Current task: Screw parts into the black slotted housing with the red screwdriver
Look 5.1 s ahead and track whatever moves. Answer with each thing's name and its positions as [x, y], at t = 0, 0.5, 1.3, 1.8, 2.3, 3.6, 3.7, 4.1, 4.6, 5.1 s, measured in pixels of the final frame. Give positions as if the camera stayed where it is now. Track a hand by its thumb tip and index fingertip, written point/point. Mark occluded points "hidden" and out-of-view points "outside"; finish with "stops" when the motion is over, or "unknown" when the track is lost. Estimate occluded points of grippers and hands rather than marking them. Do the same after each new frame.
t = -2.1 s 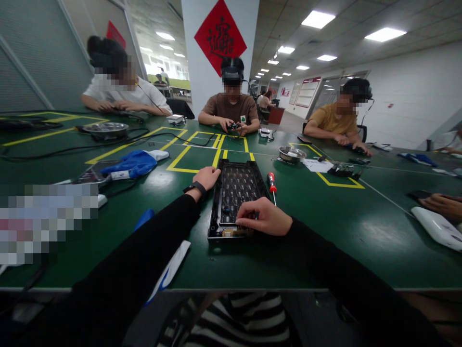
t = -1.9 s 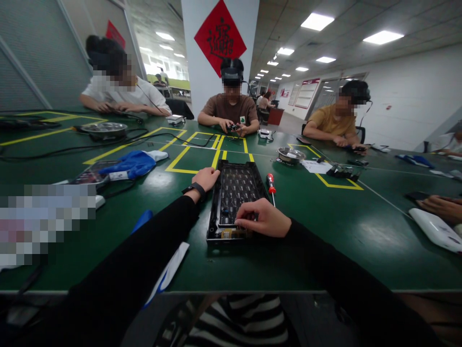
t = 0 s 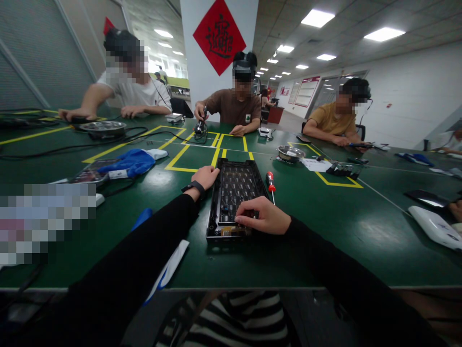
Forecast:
red and black screwdriver: [271, 186] [271, 186] [271, 186] [271, 186] [271, 186] [270, 183] [271, 183] [284, 171] [263, 182] [263, 182]
left hand: [218, 169]/[216, 177] [217, 170]/[215, 178] [218, 170]/[216, 177] [218, 169]/[215, 178] [217, 170]/[215, 178] [242, 204]/[241, 194] [243, 202]/[241, 194] [245, 196]/[240, 193] stops
right hand: [238, 222]/[238, 223] [239, 224]/[235, 223] [240, 227]/[235, 225] [240, 227]/[235, 225] [239, 230]/[233, 223] [268, 188]/[273, 184] [270, 185]/[274, 185] [288, 165]/[288, 167] [261, 180]/[263, 176] [259, 182]/[262, 178]

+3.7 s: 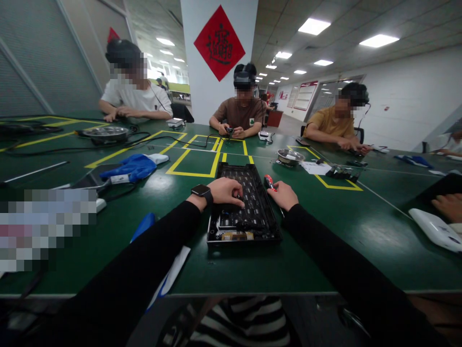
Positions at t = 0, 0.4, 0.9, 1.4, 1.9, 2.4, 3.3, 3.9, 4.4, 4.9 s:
red and black screwdriver: [271, 186] [283, 175] [262, 185] [262, 186] [263, 180] [266, 181] [271, 182] [282, 179] [276, 188] [270, 187]
left hand: [243, 206]/[241, 197] [246, 200]/[240, 197] [244, 199]/[240, 196] [243, 198]/[240, 195] [243, 197]/[239, 195] [248, 181]/[244, 183] [242, 186]/[240, 190] [242, 196]/[242, 192] [242, 197]/[243, 193] [243, 200]/[244, 195]
right hand: [270, 189]/[274, 188] [287, 169]/[287, 171] [260, 184]/[263, 180] [259, 186]/[262, 182] [260, 184]/[265, 180] [271, 179]/[269, 179] [276, 178]/[274, 177] [290, 175]/[286, 175] [271, 187]/[277, 181] [260, 189]/[254, 184]

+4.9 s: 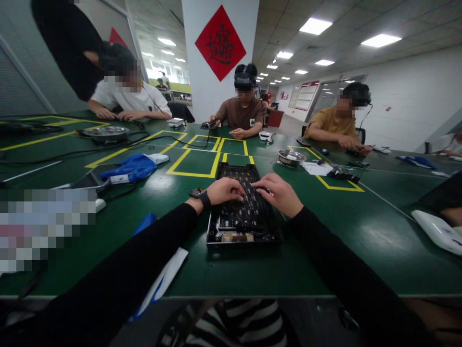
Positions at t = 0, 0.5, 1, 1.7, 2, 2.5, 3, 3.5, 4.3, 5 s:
red and black screwdriver: [270, 188] [259, 186] [259, 186] [259, 186] [259, 186] [259, 186] [259, 186] [259, 186] [275, 162] [245, 176]
left hand: [244, 201]/[244, 196] [244, 206]/[243, 201] [243, 196]/[245, 195] [240, 187]/[248, 181] [240, 186]/[249, 179] [240, 183]/[247, 179] [241, 184]/[248, 180] [241, 184]/[248, 181] [244, 157]/[231, 169] [241, 209]/[239, 214]
right hand: [260, 190]/[254, 185] [247, 202]/[243, 201] [249, 203]/[246, 203] [242, 203]/[241, 202] [234, 208]/[234, 208] [224, 229]/[222, 230] [223, 231]/[224, 230] [241, 195]/[245, 200] [277, 165]/[269, 173] [250, 183]/[239, 170]

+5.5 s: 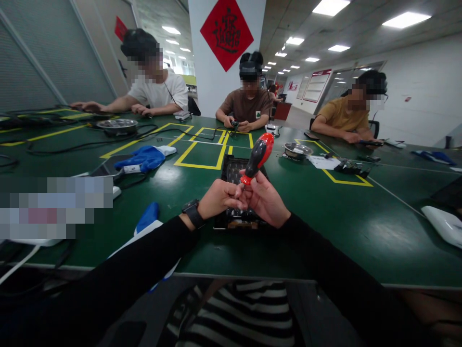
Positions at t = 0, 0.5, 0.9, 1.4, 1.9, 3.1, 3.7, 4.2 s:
left hand: [248, 209]/[241, 207] [241, 174]/[233, 184] [238, 213]/[238, 209] [236, 207]/[237, 204] [236, 212]/[236, 209] stops
right hand: [251, 180]/[243, 172] [255, 179]/[253, 174] [253, 184]/[250, 174] [257, 177]/[245, 173] [255, 179]/[243, 167] [249, 189]/[247, 176] [251, 188]/[248, 176] [253, 183]/[242, 174]

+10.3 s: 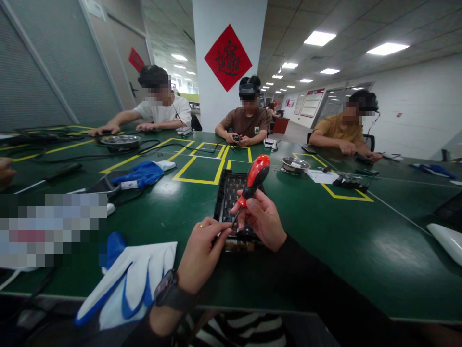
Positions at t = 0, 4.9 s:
red and black screwdriver: [246, 195] [271, 201]
left hand: [229, 230]/[235, 226] [224, 184]/[215, 193]
right hand: [250, 200]/[240, 193] [178, 339]/[157, 333]

